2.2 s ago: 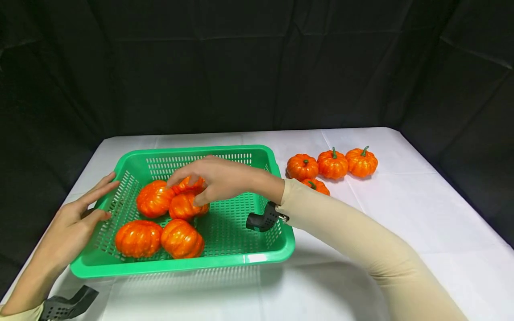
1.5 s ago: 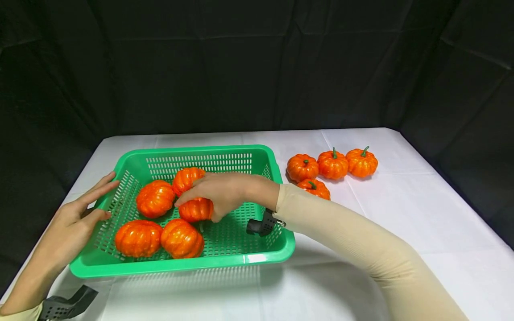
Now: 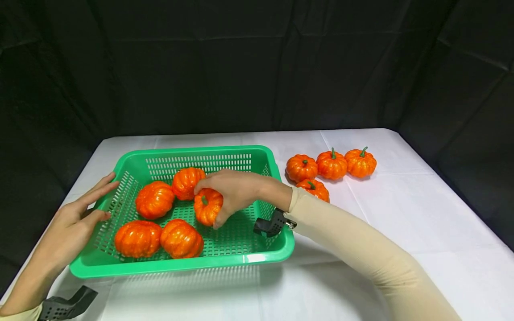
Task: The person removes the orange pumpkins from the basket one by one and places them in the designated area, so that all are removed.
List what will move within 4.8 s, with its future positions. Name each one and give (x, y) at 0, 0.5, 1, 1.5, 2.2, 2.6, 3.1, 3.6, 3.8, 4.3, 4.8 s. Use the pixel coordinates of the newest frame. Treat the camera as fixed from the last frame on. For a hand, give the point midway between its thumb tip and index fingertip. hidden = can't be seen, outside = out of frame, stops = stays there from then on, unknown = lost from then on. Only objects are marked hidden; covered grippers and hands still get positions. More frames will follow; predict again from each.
small orange pumpkin: (210, 207) (206, 204) (207, 206) (219, 199) (258, 192) (274, 188) (299, 179) (325, 175) (331, 176) (343, 183) (345, 187)
right hand: (217, 208) (213, 204) (212, 206) (219, 198) (257, 192) (274, 187) (301, 179) (326, 174) (331, 174) (344, 177) (347, 181)

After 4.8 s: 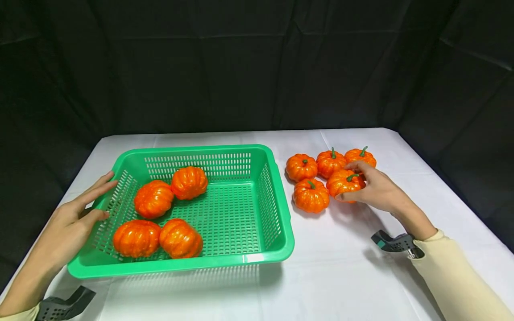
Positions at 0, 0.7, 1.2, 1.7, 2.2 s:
right hand: (347, 181) (346, 186) (330, 165) (259, 155) (216, 149)

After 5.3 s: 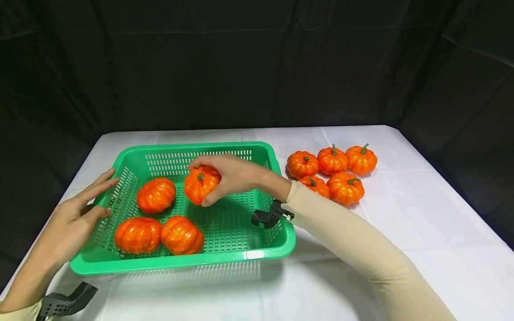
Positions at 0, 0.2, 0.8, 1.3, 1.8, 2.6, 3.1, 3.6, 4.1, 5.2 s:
small orange pumpkin: (202, 185) (205, 185) (208, 181) (225, 175) (248, 171) (297, 168) (327, 161) (344, 159) (358, 160) (380, 173)
right hand: (209, 186) (212, 184) (213, 180) (229, 174) (250, 170) (298, 166) (326, 158) (344, 154) (357, 156) (378, 168)

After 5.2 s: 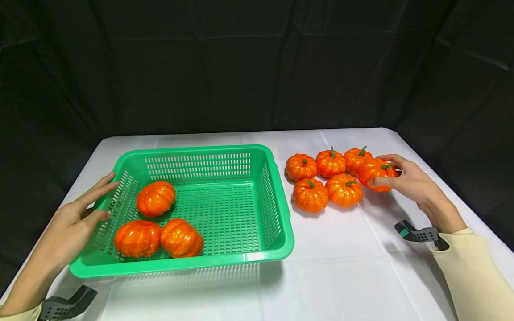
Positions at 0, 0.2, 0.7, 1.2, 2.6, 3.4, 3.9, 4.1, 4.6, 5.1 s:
small orange pumpkin: (181, 239) (181, 239) (181, 239) (181, 239) (181, 239) (182, 237) (188, 233) (188, 233) (184, 222) (182, 220)
right hand: (377, 170) (377, 173) (375, 179) (371, 171) (187, 211) (195, 237) (199, 231) (201, 234) (197, 220) (193, 220)

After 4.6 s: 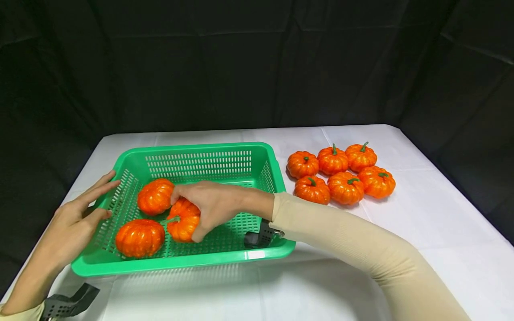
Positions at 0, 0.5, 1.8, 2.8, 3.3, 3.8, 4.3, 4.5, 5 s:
small orange pumpkin: (185, 220) (182, 219) (226, 191) (283, 205) (301, 211) (313, 211) (322, 218) (321, 220) (320, 225)
right hand: (198, 218) (194, 218) (231, 191) (284, 202) (303, 208) (316, 208) (324, 214) (323, 217) (325, 223)

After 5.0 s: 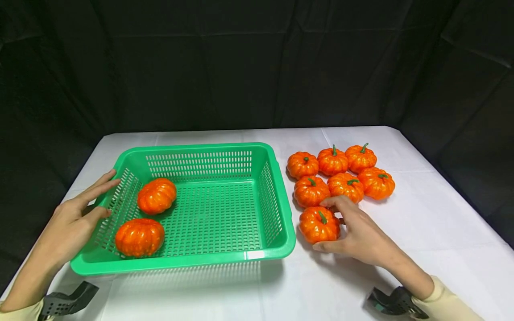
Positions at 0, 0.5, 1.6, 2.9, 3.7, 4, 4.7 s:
small orange pumpkin: (320, 226) (319, 225) (311, 231) hidden hidden hidden hidden
small orange pumpkin: (157, 196) (157, 196) (157, 196) (156, 197) (159, 197) (162, 199) (167, 188)
right hand: (325, 223) (324, 222) (220, 187) (166, 196) (173, 201) (178, 197) (181, 188)

